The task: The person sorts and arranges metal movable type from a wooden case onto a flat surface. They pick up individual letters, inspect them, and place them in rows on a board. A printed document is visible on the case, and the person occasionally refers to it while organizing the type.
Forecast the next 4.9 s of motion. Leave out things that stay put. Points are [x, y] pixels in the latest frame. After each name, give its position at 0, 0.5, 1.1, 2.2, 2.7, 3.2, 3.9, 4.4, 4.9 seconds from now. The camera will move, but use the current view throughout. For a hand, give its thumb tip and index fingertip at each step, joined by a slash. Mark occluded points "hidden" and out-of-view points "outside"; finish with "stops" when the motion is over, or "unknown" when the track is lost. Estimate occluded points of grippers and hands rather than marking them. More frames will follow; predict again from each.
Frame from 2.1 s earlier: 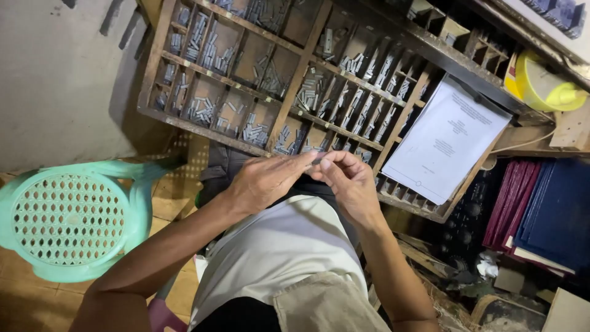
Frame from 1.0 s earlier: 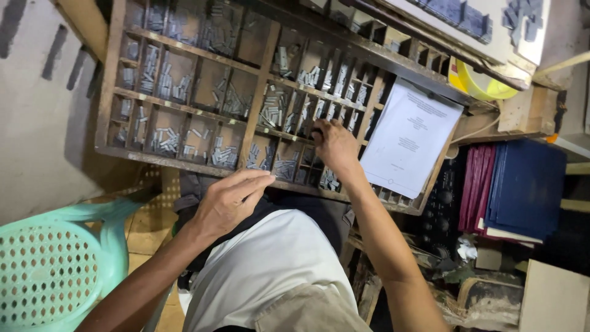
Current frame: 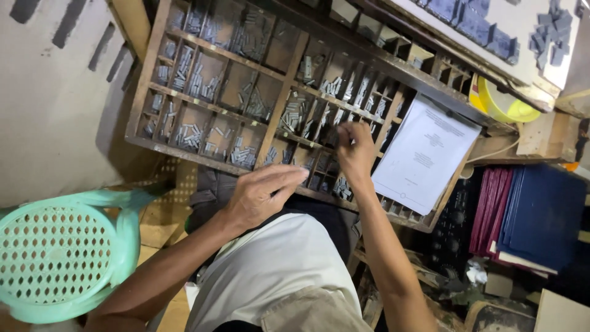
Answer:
row of metal type: [304, 172] [319, 181] [330, 194] [297, 174] [267, 160] [267, 166] [305, 187] [355, 180] [346, 182]
small metal type piece: hidden [354, 183] [345, 194] hidden hidden hidden hidden hidden hidden
left hand: [299, 179]/[310, 172] [316, 186]/[325, 182] [325, 197]/[334, 190] [287, 180]/[300, 176] [263, 163]/[273, 156] [266, 171]/[270, 159] [303, 193]/[308, 184] [352, 184]/[360, 173] [343, 181]/[350, 179]
right hand: [340, 127]/[341, 127] [357, 183]/[358, 175] [356, 194]/[352, 191] [316, 138]/[316, 140] [345, 94]/[344, 92] [337, 117]/[334, 118] [398, 104]/[392, 109] [371, 107]/[372, 102] [365, 171]/[361, 164]

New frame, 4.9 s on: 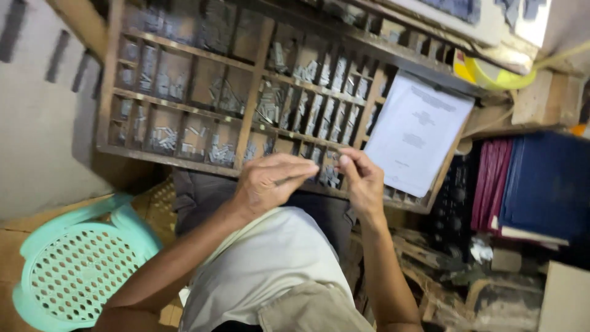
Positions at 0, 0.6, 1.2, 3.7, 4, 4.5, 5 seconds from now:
row of metal type: [314, 172] [314, 182] [292, 187] [254, 157] [255, 160] [257, 164] [264, 162]
small metal type piece: [339, 154] [336, 183] hidden hidden hidden hidden hidden
left hand: [312, 171]/[317, 168] [315, 184]/[324, 171] [294, 190]/[302, 174] [258, 156]/[253, 150] [256, 158]/[252, 150] [260, 164]/[257, 152] [264, 162]/[262, 154]
right hand: [344, 157]/[340, 150] [340, 186]/[343, 175] [302, 182]/[293, 182] [214, 47]/[220, 35] [233, 37]/[226, 51] [239, 9]/[233, 31] [236, 16]/[228, 39]

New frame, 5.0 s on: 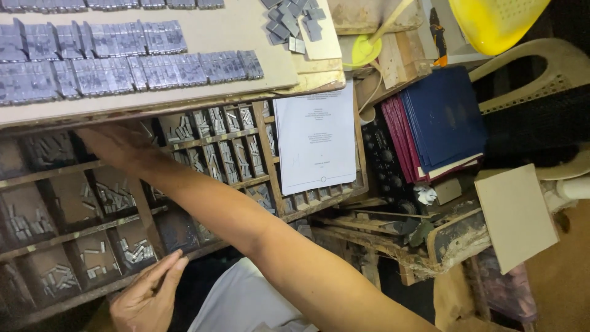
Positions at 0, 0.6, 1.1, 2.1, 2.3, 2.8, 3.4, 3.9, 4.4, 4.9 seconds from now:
row of metal type: [181, 256] [179, 248] [219, 243] [237, 251] [237, 247] [232, 246] [193, 284] [188, 280] [179, 267] [192, 264]
small metal type piece: hidden hidden hidden hidden hidden hidden hidden hidden [210, 241] [199, 255]
left hand: [180, 257]/[174, 250] [181, 251]/[176, 246] [220, 242]/[219, 228] [231, 256]/[227, 242] [230, 254]/[228, 239] [230, 252]/[228, 235] [190, 284]/[198, 271] [187, 282]/[191, 270] [180, 268]/[173, 254] [192, 266]/[190, 248]
right hand: [70, 123]/[83, 141] [177, 188]/[169, 184] [247, 217]/[244, 206] [249, 236]/[245, 243] [250, 234]/[244, 242] [245, 243]/[240, 240] [200, 243]/[200, 237] [180, 237]/[182, 226] [212, 244]/[210, 229] [199, 259]/[188, 248]

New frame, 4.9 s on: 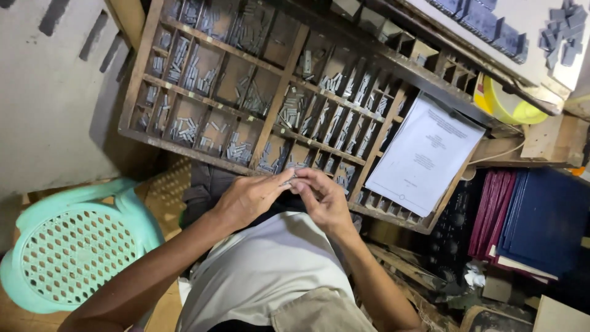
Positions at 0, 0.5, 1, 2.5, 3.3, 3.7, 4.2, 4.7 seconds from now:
row of metal type: [288, 183] [274, 177] [295, 178] [213, 172] [162, 185] [156, 173] [221, 173] [250, 178]
small metal type piece: hidden hidden hidden hidden hidden [202, 132] [263, 163] [263, 171]
left hand: [283, 185]/[296, 169] [270, 181]/[279, 176] [291, 180]/[295, 173] [206, 182]/[216, 167] [163, 186]/[162, 176] [155, 174]/[156, 163] [223, 175]/[223, 152] [239, 182]/[248, 163]
right hand: [295, 183]/[293, 169] [306, 134]/[308, 129] [321, 159]/[318, 160] [206, 158]/[205, 151] [162, 123]/[174, 114] [204, 132]/[204, 127] [268, 163]/[266, 158] [263, 173]/[264, 173]

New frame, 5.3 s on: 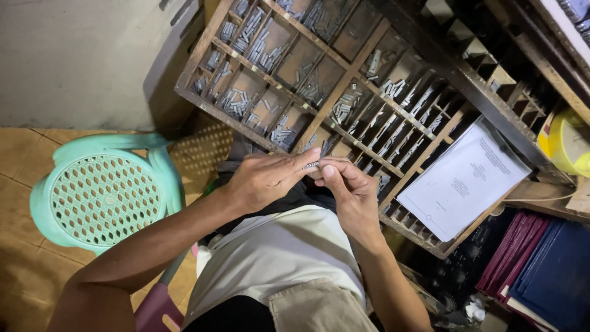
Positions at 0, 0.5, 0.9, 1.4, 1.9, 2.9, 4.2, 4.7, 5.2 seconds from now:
left hand: [310, 169]/[320, 148] [316, 167]/[326, 150] [315, 158]/[320, 147] [318, 163]/[322, 148] [317, 174]/[321, 153] [321, 172]/[325, 160] [326, 179]/[328, 162] stops
right hand: [323, 166]/[316, 165] [330, 172]/[321, 165] [325, 168]/[321, 158] [318, 175]/[323, 162] [319, 179]/[326, 168] [321, 185]/[327, 173] [324, 184]/[333, 173] [324, 186]/[329, 168] [322, 184]/[328, 167]

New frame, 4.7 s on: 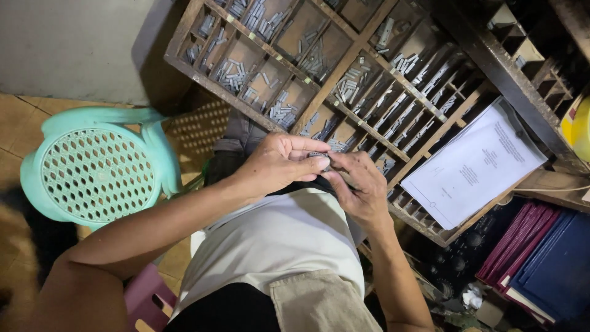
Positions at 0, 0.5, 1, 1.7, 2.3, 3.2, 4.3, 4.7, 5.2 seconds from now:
row of metal type: [318, 156] [318, 155] [322, 157] [322, 161] [323, 160] [326, 168] [322, 168] [316, 166] [311, 161]
left hand: [327, 165]/[329, 148] [330, 162]/[332, 146] [328, 163]/[332, 147] [329, 168]/[334, 151] [325, 167]/[335, 148] [323, 171]/[345, 148] [323, 171]/[339, 149] [313, 171]/[335, 138] [301, 175]/[319, 135]
right hand: [325, 172]/[331, 153] [324, 170]/[330, 152] [326, 172]/[337, 152] [326, 175]/[335, 159] [335, 172]/[338, 161] [334, 178]/[333, 169] [333, 178]/[333, 170] [328, 176]/[326, 161] [331, 178]/[313, 170]

